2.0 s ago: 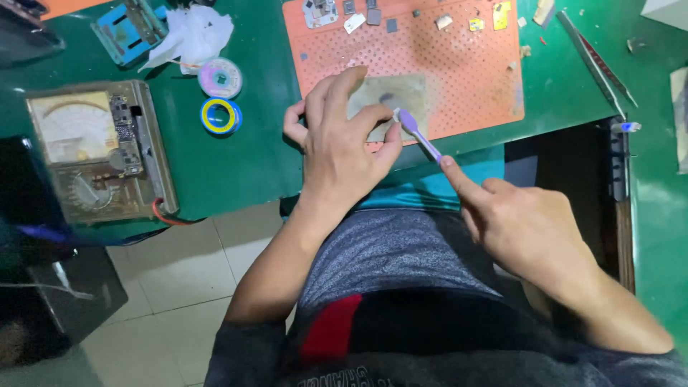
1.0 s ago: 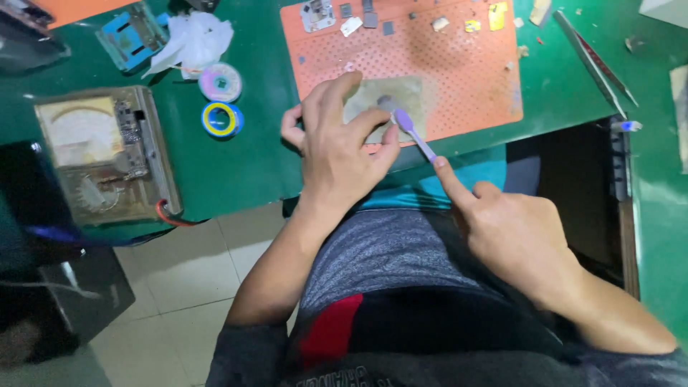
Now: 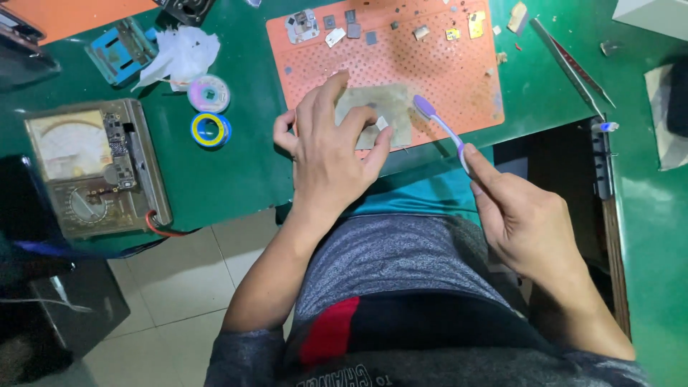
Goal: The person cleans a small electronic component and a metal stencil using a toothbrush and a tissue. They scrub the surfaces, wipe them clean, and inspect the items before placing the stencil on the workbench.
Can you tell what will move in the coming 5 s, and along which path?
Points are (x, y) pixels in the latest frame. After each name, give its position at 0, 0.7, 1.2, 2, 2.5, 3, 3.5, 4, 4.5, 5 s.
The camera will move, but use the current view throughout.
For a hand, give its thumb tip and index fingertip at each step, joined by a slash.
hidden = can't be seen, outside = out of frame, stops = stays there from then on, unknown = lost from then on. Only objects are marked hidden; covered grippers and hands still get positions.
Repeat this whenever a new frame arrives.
purple and white toothbrush: (463, 152) (429, 161) (565, 118) (627, 53) stops
small electronic chip: (382, 124) (382, 126) (390, 137) (404, 156) (406, 134) hidden hidden hidden hidden hidden
crumpled white tissue: (183, 57) (183, 57) (183, 57) (183, 57) (192, 47) (280, 99) (386, 155) (401, 146) (399, 143) (408, 140)
pink and white desoldering wick spool: (209, 94) (209, 94) (209, 94) (209, 94) (209, 94) (209, 94) (209, 94) (209, 94) (227, 74) (224, 72)
left hand: (386, 129)/(375, 125) (380, 127)/(381, 133) (384, 130)/(386, 132) (388, 156)/(390, 151) (194, 66)/(166, 48) (268, 122)/(261, 107) (385, 172)/(373, 149) (267, 150)/(252, 132) (205, 96)/(226, 75) (400, 160)/(399, 134)
right hand: (478, 189)/(468, 150) (450, 200)/(428, 157) (570, 146)/(592, 98) (414, 157)/(413, 146) (410, 138)/(409, 130) (406, 155)/(404, 150) (394, 167)/(407, 151) (410, 147)/(413, 135) (410, 143)/(412, 134) (416, 144)/(429, 115)

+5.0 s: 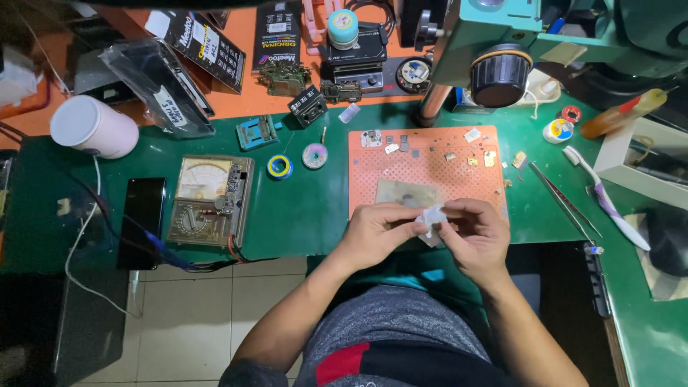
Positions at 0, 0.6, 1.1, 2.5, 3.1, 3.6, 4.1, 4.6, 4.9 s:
small electronic chip: hidden hidden (416, 204) (431, 204) (429, 210) (434, 205) (415, 204) (489, 233) (489, 239)
crumpled white tissue: (431, 219) (410, 207) (413, 209) (408, 194) (411, 198) (395, 194) (278, 184) (284, 191) (284, 191)
stained beige cloth pad: (407, 199) (407, 199) (407, 199) (407, 199) (407, 199) (407, 199) (407, 199) (407, 205) (386, 218)
left hand: (424, 226)/(426, 209) (402, 199)/(407, 195) (409, 200)/(415, 198) (400, 196)/(419, 190) (420, 211)/(424, 200) (405, 207)/(407, 190) (332, 194)/(315, 170) (388, 195)/(387, 193) (401, 191)/(406, 178)
right hand: (437, 222)/(448, 203) (424, 227)/(435, 205) (418, 219)/(428, 204) (434, 212)/(439, 205) (441, 210)/(432, 211) (435, 212)/(438, 203) (420, 207)/(421, 200) (493, 238)/(499, 232) (490, 245)/(498, 237)

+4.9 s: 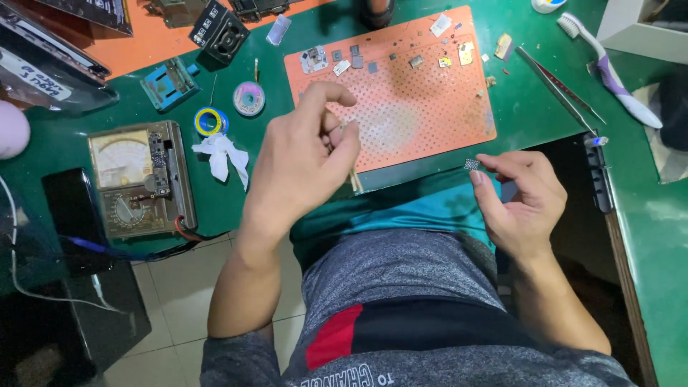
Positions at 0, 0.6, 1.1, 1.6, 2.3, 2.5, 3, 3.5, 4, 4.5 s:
small electronic chip: (472, 164) (429, 151) (406, 132) (409, 138) (402, 140) (400, 141) (400, 141) hidden hidden hidden
square metal stencil: hidden hidden outside outside outside (647, 259) (445, 204) (341, 117) (386, 110) (389, 126)
stained beige cloth pad: (350, 161) (392, 140) (387, 131) stops
left hand: (350, 130)/(353, 110) (383, 151)/(379, 122) (398, 143)/(394, 135) (407, 143)/(401, 144) (400, 147)/(395, 138) (394, 145)/(391, 136) (421, 203)/(426, 148) (318, 135)/(303, 106) (374, 148)/(355, 93) (389, 137)/(391, 101)
right hand: (475, 170)/(483, 159) (432, 155)/(440, 146) (489, 175)/(501, 180) outside (671, 266)/outside (622, 283)/(665, 265) (454, 212)/(446, 170) (392, 138)/(398, 136) (421, 129)/(416, 119) (422, 145)/(406, 132)

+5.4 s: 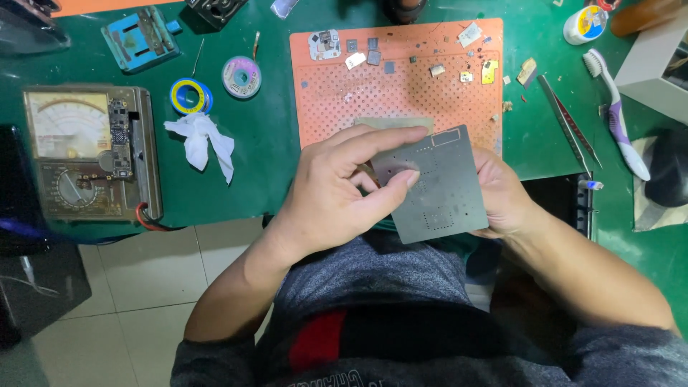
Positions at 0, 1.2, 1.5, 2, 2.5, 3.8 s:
square metal stencil: (431, 185) (344, 139) (342, 147) (395, 158) (426, 162) (420, 164)
left hand: (412, 175)/(420, 137) (317, 142)/(297, 105) (314, 149)/(311, 110) (367, 146)/(368, 120) (401, 151)/(408, 126) (397, 152)/(403, 128)
right hand: (435, 192)/(416, 168) (458, 160)/(426, 143) (457, 160)/(425, 145) (473, 142)/(429, 132) (472, 157)/(428, 157) (463, 166)/(440, 180)

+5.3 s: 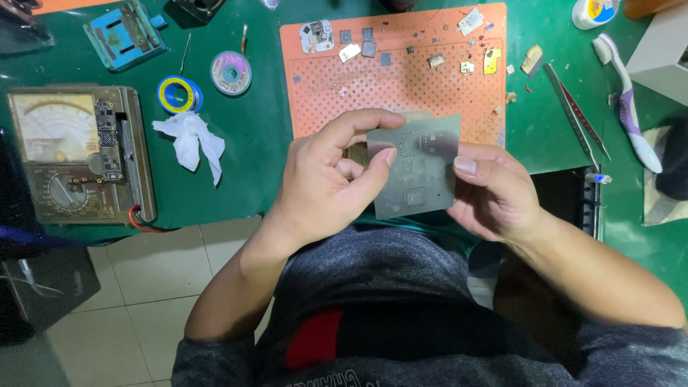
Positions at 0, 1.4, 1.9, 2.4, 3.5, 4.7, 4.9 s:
purple and white toothbrush: (628, 105) (635, 115) hidden hidden (430, 210) (417, 226) (412, 226)
square metal stencil: (414, 167) (357, 152) (369, 145) (379, 145) (386, 144) stops
left hand: (389, 156)/(392, 131) (338, 168)/(312, 96) (342, 153)/(328, 130) (346, 148)/(341, 124) (353, 154)/(344, 140) (351, 158)/(342, 142) (351, 159)/(342, 143)
right hand: (456, 165)/(421, 168) (633, 133)/(654, 125) unknown

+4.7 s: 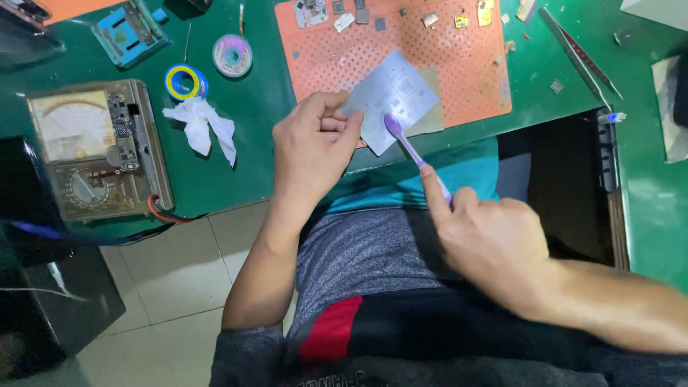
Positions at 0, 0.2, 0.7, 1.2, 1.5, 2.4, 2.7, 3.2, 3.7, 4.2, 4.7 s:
purple and white toothbrush: (432, 180) (427, 180) (426, 164) (431, 159) (440, 146) (425, 153) (425, 168) (411, 181) (416, 182) (428, 177) (433, 177)
right hand: (460, 215)/(425, 169) (457, 219)/(420, 171) (445, 195)/(417, 153) (449, 183)/(423, 151) (454, 192)/(427, 152) (455, 200)/(426, 143) (457, 214)/(423, 158) (440, 220)/(405, 171) (440, 208)/(410, 172) (450, 205)/(418, 167) (452, 199)/(421, 162)

